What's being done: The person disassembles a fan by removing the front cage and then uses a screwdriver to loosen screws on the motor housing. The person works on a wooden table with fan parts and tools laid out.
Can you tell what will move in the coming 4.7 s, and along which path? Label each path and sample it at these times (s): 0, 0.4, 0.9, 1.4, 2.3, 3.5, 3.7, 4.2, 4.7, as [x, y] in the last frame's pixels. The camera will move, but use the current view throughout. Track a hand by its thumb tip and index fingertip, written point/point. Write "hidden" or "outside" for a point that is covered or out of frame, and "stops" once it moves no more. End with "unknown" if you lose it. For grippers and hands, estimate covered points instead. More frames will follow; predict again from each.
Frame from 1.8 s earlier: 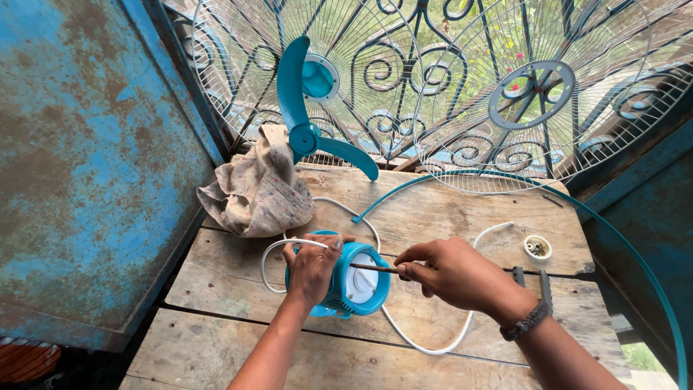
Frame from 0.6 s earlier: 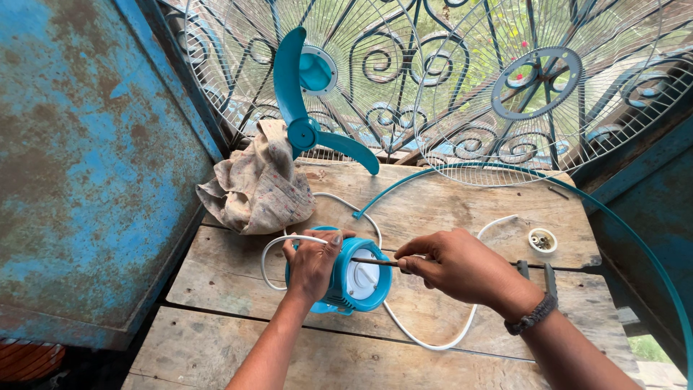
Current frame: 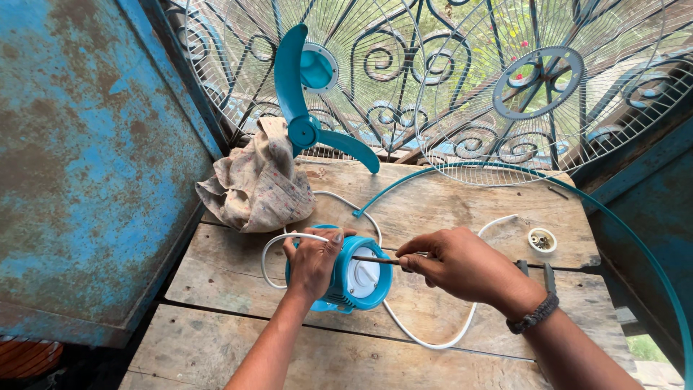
black-handled screwdriver: [395, 262] [395, 262] [382, 266] [385, 267] [371, 263] [377, 271] [389, 270] [387, 268] [385, 265]
right hand: [398, 262]/[398, 254] [397, 262]/[401, 258] [391, 278]/[391, 264] [381, 276]/[397, 273] [381, 275]/[383, 263] [382, 270]/[388, 257] [386, 285]/[394, 258] [389, 271]/[391, 270] [387, 268]/[389, 269]

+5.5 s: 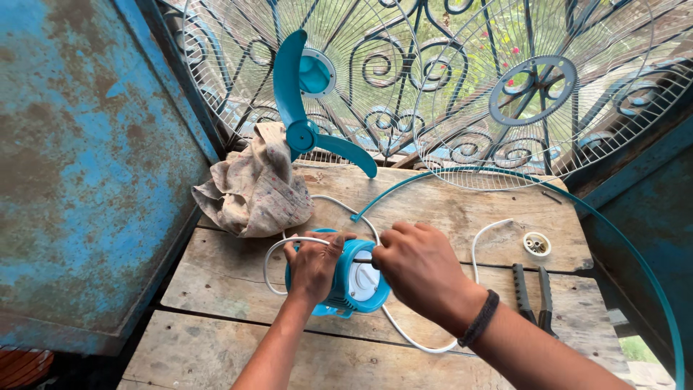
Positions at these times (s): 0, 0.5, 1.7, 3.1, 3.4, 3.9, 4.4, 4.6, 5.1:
black-handled screwdriver: [371, 261] [376, 262] [382, 262] [387, 259] [386, 256] [384, 261] [379, 260] stops

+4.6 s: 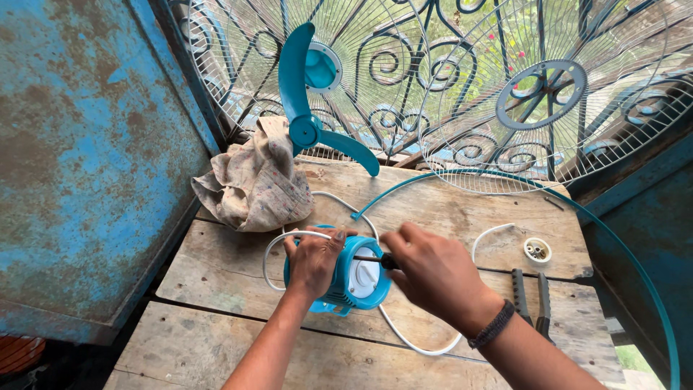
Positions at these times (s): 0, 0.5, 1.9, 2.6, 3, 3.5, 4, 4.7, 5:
right hand: [381, 267]/[393, 251] [384, 269]/[389, 256] [386, 264]/[393, 266] [386, 261]/[394, 264] [385, 260]/[394, 263] [383, 262]/[399, 263] [384, 265]/[404, 259] [388, 267]/[398, 262] [395, 265]/[385, 252]

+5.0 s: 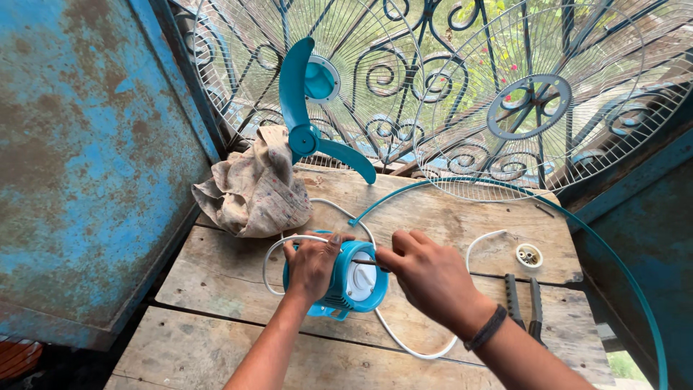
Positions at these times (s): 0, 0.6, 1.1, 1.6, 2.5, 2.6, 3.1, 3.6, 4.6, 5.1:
black-handled screwdriver: [378, 263] [383, 264] [379, 263] [383, 264] [383, 263] [380, 264] [380, 263] [390, 274] [383, 310] [381, 310]
right hand: [393, 269]/[383, 256] [383, 277]/[387, 259] [382, 266]/[386, 256] [386, 272]/[387, 257] [378, 273]/[397, 261] [381, 265]/[402, 272] [379, 272]/[400, 266] [391, 282]/[395, 266] [383, 321]/[385, 303] [382, 322]/[385, 304]

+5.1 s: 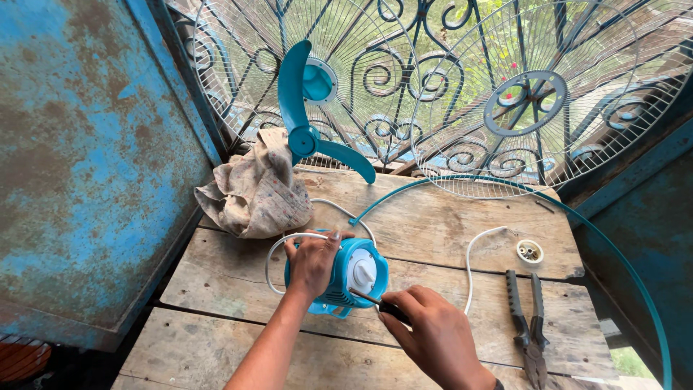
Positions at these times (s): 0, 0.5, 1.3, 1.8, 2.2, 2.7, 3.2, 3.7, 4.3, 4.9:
right hand: [384, 316]/[386, 298] [384, 299]/[396, 303] [378, 307]/[395, 315] [382, 312]/[392, 301] [388, 302]/[393, 300] [388, 303]/[397, 308] [385, 299]/[400, 310] [384, 300]/[399, 310] [382, 313]/[384, 293] [379, 304]/[395, 301]

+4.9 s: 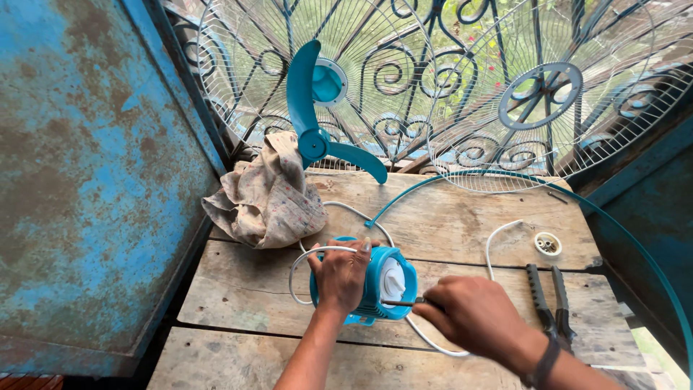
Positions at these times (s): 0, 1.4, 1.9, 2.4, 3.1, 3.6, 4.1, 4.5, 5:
black-handled screwdriver: [416, 303] [416, 305] [411, 305] [414, 306] [440, 296] [421, 309] [409, 309] [417, 307] [409, 312]
right hand: [415, 311]/[430, 307] [418, 310]/[427, 310] [425, 322]/[417, 297] [425, 329]/[415, 301] [446, 312]/[438, 285] [424, 314]/[415, 302] [430, 322]/[415, 300] [418, 302]/[436, 315] [421, 333]/[427, 317]

